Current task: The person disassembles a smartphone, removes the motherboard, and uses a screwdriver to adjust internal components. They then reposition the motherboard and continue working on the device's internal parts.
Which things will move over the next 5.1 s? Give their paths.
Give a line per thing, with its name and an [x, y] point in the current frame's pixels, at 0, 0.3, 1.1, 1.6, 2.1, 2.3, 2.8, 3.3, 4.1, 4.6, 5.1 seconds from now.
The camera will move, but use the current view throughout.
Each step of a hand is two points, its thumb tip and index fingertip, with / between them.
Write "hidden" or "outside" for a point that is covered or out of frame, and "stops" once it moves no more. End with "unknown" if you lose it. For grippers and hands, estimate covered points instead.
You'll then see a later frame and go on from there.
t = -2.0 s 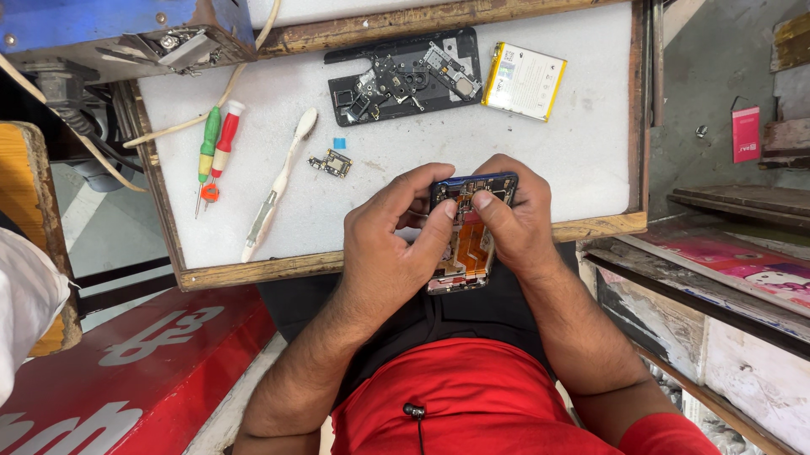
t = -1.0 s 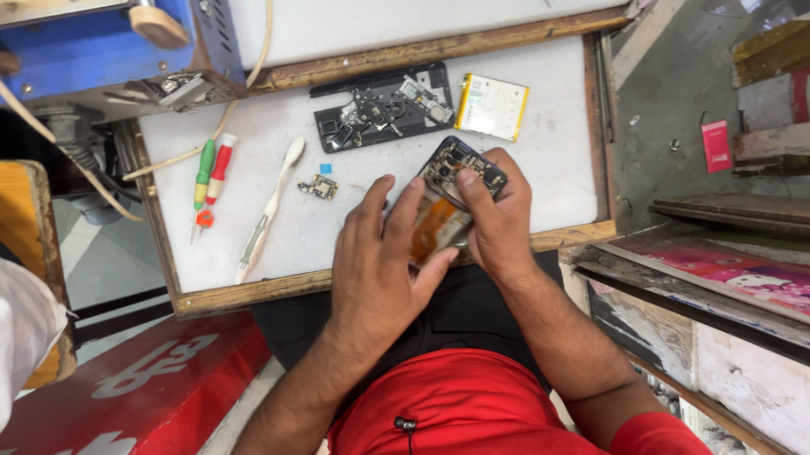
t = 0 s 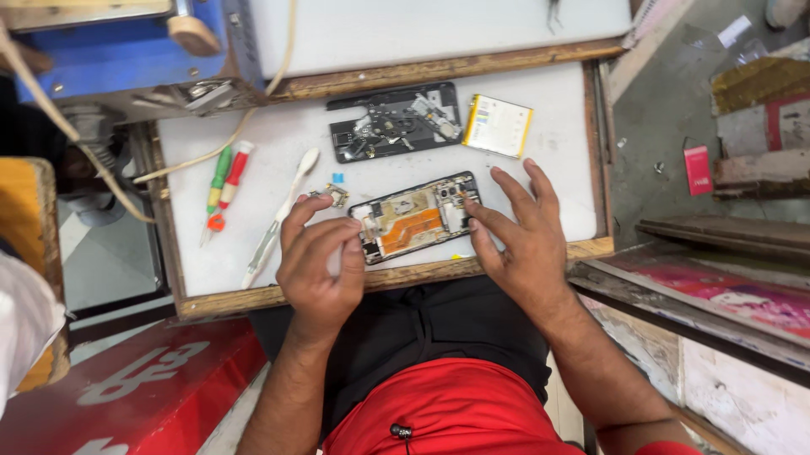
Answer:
small charging circuit board: [332, 196] [332, 196] [332, 196] [332, 196] [334, 205] [329, 220] [324, 217] [340, 220] [348, 248] [347, 256] [355, 244]
left hand: [357, 238]/[355, 226] [258, 244]/[254, 230] [261, 233]/[256, 217] [322, 217]/[300, 189] [340, 214]/[322, 199] [338, 222]/[324, 211] [318, 225]/[313, 202] [330, 227]/[329, 205] [345, 252]/[340, 232] [341, 255]/[339, 237] [348, 239]/[349, 223]
right hand: [476, 226]/[469, 205] [475, 224]/[467, 202] [468, 221]/[475, 180] [478, 217]/[486, 179] [487, 219]/[481, 200] [489, 222]/[479, 210] [380, 275]/[366, 240] [380, 279]/[367, 246] [396, 262]/[379, 241] [395, 273]/[371, 265] [395, 277]/[370, 264]

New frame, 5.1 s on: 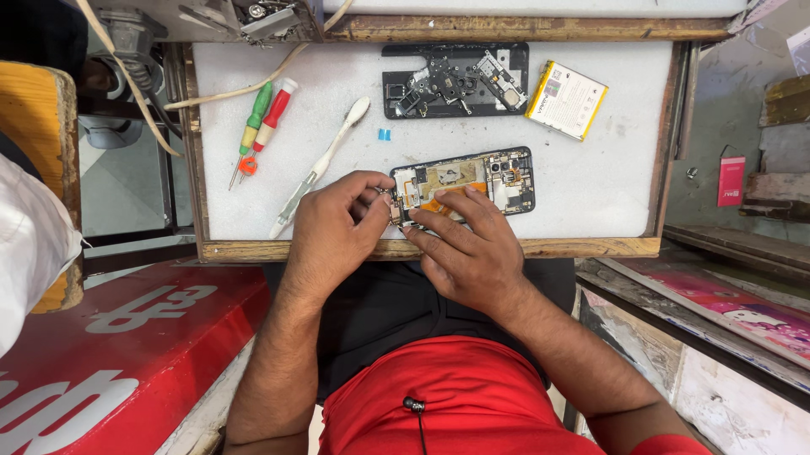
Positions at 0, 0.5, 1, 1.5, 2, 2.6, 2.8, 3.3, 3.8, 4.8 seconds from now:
right hand: [429, 247]/[408, 230] [431, 249]/[408, 230] [436, 252]/[414, 225] [437, 252]/[422, 222] [420, 263]/[403, 227] [407, 269]/[406, 221] [409, 271]/[401, 227] [415, 278]/[410, 237] stops

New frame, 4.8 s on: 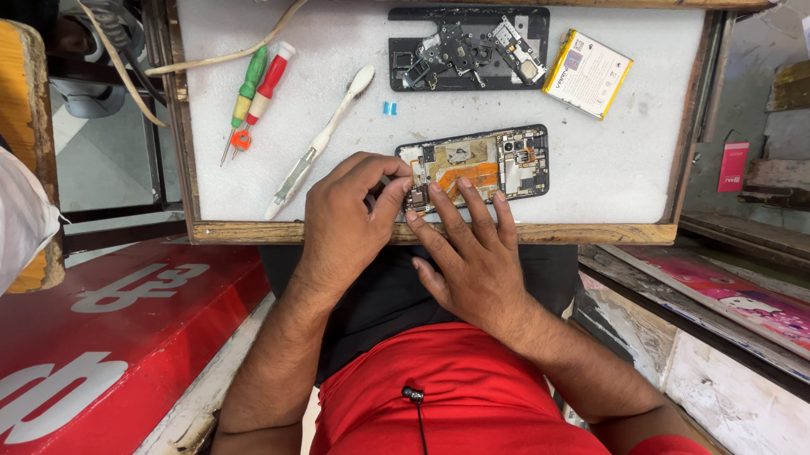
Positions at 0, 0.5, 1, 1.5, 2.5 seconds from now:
opened smartphone chassis with orange flex cable: [473, 169] [474, 169] [472, 170] [473, 166] [486, 146]
small charging circuit board: [415, 196] [417, 196] [370, 170] [390, 159] [390, 159]
white toothbrush: [320, 142] [320, 142] [320, 142] [320, 142] outside
left hand: [407, 180]/[403, 171] [407, 187]/[408, 176] [354, 165]/[353, 151] [430, 225]/[430, 149] [412, 44]/outside
right hand: [417, 261]/[410, 216] [417, 259]/[411, 216] [418, 261]/[411, 217] [470, 251]/[458, 233] [582, 176]/[580, 159]

